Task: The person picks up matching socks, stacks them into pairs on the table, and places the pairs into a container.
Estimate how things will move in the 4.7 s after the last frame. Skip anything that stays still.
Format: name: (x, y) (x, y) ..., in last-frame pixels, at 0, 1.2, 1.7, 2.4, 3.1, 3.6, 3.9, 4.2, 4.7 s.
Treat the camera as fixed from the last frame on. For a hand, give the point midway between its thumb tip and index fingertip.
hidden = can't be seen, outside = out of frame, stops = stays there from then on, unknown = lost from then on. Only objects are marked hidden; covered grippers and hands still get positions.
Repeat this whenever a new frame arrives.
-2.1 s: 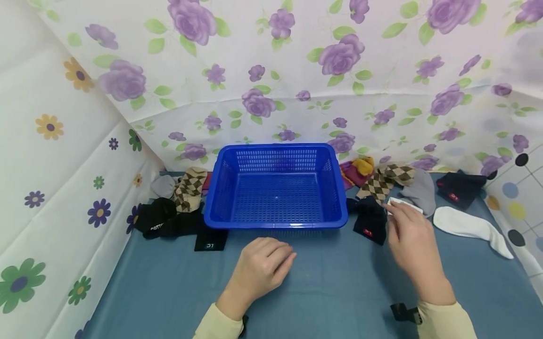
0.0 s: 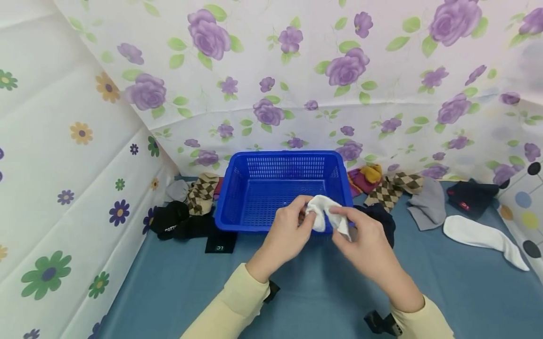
white ankle sock: (326, 212) (322, 225) (327, 234) (319, 268) (317, 265) stops
left hand: (313, 205) (287, 211) (290, 223) (282, 257) (281, 255) (285, 250) (290, 258) (288, 262) (288, 263)
right hand: (327, 219) (348, 214) (351, 222) (338, 255) (334, 253) (337, 252) (332, 267) stops

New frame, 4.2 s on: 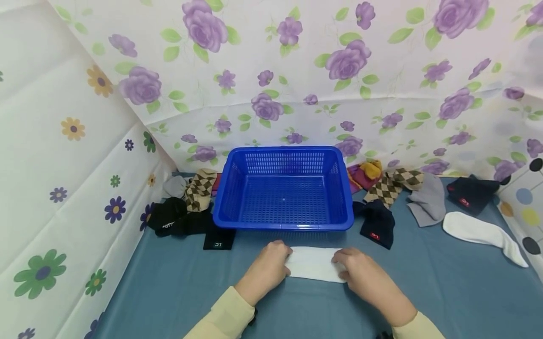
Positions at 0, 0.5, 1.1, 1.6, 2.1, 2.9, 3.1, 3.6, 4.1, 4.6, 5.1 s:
white ankle sock: (484, 233) (484, 233) (484, 233) (484, 233) (468, 226) (445, 216) (418, 204) (326, 226) (315, 235) (318, 232) (317, 227)
left hand: (287, 260) (287, 260) (291, 254) (278, 247) (271, 244) (276, 243) (281, 242) (308, 219) (314, 224) (307, 216) (291, 211)
right hand: (332, 266) (333, 266) (346, 257) (444, 214) (460, 225) (442, 223) (415, 211) (329, 231) (313, 233) (316, 228) (328, 222)

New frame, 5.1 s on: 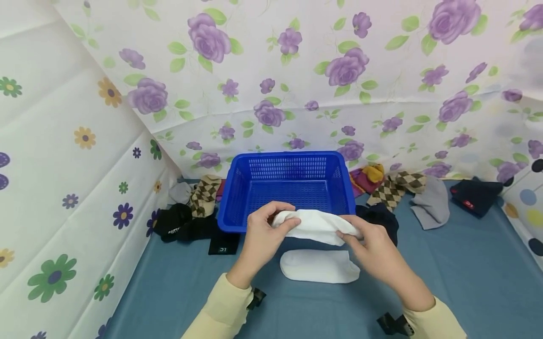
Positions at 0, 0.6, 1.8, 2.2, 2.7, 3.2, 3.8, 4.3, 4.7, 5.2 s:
white ankle sock: (316, 226) (317, 226) (323, 241) (321, 240) (321, 244) (323, 246) (321, 258) stops
left hand: (294, 214) (287, 214) (286, 224) (286, 232) (287, 236) (290, 246) (293, 259) stops
right hand: (331, 225) (339, 227) (343, 230) (344, 237) (346, 240) (348, 244) (347, 255) (342, 258) (342, 265) (342, 264)

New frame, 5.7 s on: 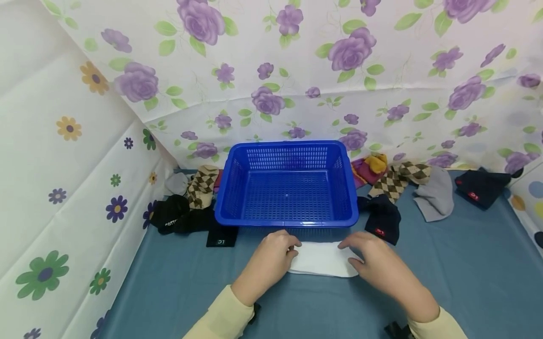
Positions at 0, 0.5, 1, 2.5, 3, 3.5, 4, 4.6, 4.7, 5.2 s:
white ankle sock: (322, 272) (321, 270) (320, 268) (324, 263) (311, 217) (295, 179) (295, 179) (292, 185) (291, 183) (288, 187)
white ankle sock: (322, 258) (321, 258) (320, 258) (323, 256) (312, 210) (296, 175) (296, 176) (292, 182) (291, 180) (288, 184)
left hand: (295, 247) (293, 253) (290, 257) (293, 253) (279, 211) (270, 180) (271, 177) (269, 181) stops
right hand: (340, 252) (337, 261) (338, 260) (342, 259) (336, 212) (318, 175) (313, 175) (310, 181) (308, 179) (305, 185)

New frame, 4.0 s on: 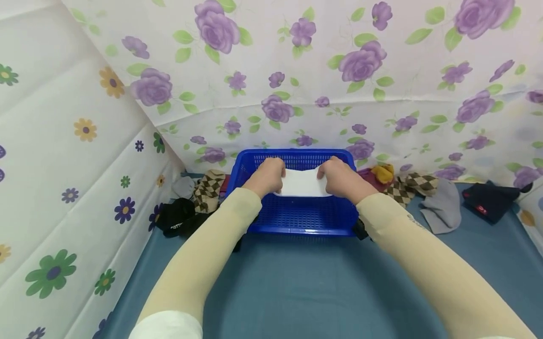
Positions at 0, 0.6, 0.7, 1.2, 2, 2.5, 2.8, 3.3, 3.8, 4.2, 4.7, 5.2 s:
white ankle sock: (303, 186) (299, 192) (298, 189) (295, 193) stops
white ankle sock: (303, 183) (299, 189) (298, 187) (295, 191) stops
navy sock with red logo: (400, 229) (400, 229) (400, 229) (400, 229) (400, 229) (400, 229) (400, 229) (400, 229) (400, 229) (400, 229) (395, 222) (389, 238)
left hand: (278, 183) (276, 187) (275, 184) (274, 188) (278, 183) (284, 158) (284, 165) (296, 208) (311, 247) (306, 251) (303, 255) (314, 258)
right hand: (320, 182) (316, 188) (315, 186) (311, 192) (310, 185) (315, 158) (327, 167) (342, 212) (361, 226) (367, 230) (368, 244) (360, 258)

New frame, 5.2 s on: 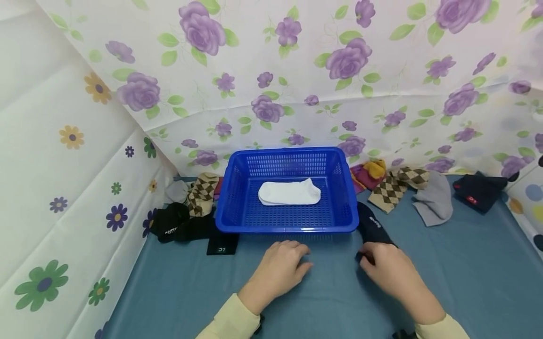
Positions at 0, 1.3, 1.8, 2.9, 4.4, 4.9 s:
navy sock with red logo: (372, 231) (324, 258) (348, 246) (341, 252) (328, 262) (328, 265)
left hand: (309, 256) (324, 257) (303, 258) (287, 254) (290, 260) (289, 261)
right hand: (355, 254) (333, 248) (356, 234) (360, 242) (347, 261) (350, 263)

